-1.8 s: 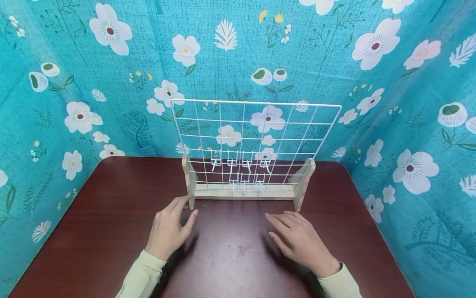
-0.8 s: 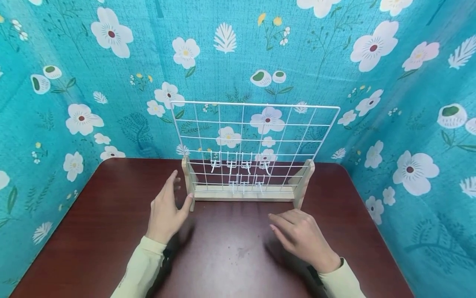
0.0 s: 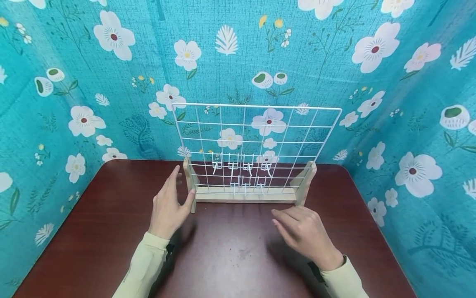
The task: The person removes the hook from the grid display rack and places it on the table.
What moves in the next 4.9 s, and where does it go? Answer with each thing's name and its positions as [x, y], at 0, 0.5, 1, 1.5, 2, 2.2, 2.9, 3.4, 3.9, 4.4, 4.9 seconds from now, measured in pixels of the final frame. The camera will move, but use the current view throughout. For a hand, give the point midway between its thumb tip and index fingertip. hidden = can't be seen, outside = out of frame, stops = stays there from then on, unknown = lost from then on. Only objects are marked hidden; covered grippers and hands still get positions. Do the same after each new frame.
left hand: [190, 178] [190, 176] [190, 171] [191, 169] [192, 167] stops
right hand: [277, 217] [284, 207] [288, 204] [292, 200] [292, 197] [292, 194] [287, 188] [282, 183] [280, 179] [276, 176] [273, 176]

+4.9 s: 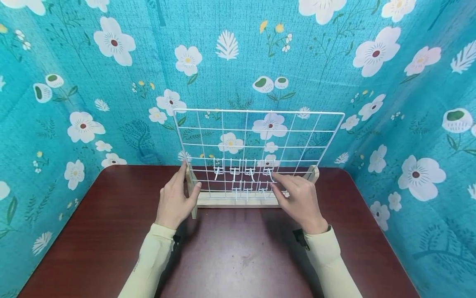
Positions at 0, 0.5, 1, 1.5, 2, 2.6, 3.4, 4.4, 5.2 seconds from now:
white wire hook: [268, 171] [268, 172] [270, 169] [270, 169] [270, 172] [269, 177] [268, 180] [265, 189] [258, 196]
right hand: [275, 180] [274, 179] [277, 175] [278, 175] [278, 177] [276, 182] [277, 186] [270, 196] [266, 202]

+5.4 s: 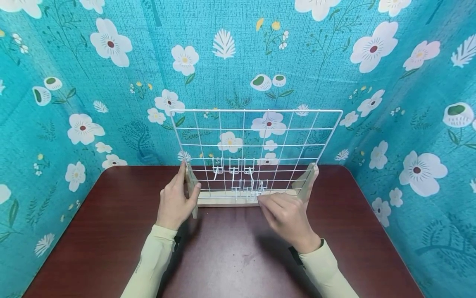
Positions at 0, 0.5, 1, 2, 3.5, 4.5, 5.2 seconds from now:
white wire hook: [255, 195] [249, 198] [244, 202] [235, 210] [227, 219] [223, 227] [223, 232]
right hand: [263, 201] [257, 205] [252, 209] [241, 216] [234, 226] [231, 234] [229, 235]

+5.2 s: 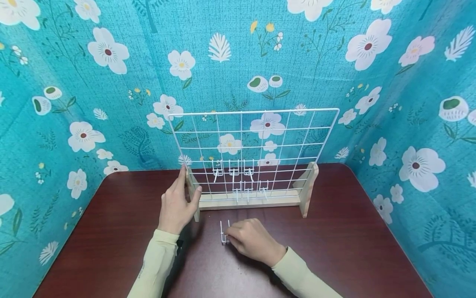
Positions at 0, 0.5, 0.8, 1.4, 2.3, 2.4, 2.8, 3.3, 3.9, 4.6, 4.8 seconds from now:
right hand: [231, 237] [231, 241] [231, 241] [229, 237] [234, 223] [234, 221] [236, 219] [238, 214] [242, 209] [251, 201] [253, 198]

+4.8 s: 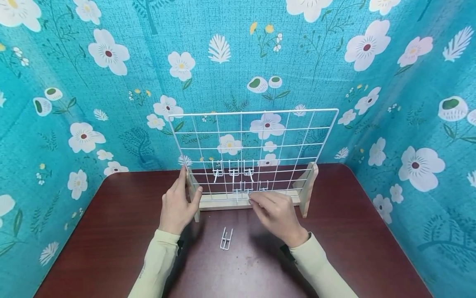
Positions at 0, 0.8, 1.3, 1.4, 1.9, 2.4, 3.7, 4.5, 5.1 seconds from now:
right hand: [253, 199] [257, 191] [260, 186] [259, 186] [258, 182] [257, 181] [253, 180] [254, 177] [256, 176]

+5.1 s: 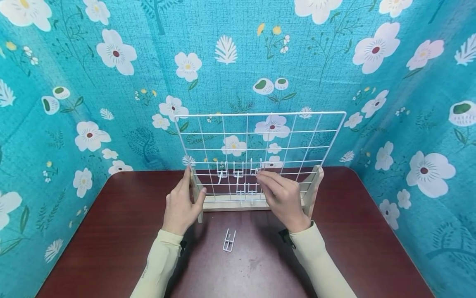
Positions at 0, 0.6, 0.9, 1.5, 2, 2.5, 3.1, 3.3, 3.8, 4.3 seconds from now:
white wire hook: [256, 171] [254, 174] [254, 176] [252, 181] [250, 186] [249, 189] [248, 194] [247, 196] [245, 199] [245, 203]
right hand: [261, 177] [259, 181] [258, 183] [257, 187] [255, 191] [254, 195] [253, 201] [253, 202] [250, 207] [250, 211]

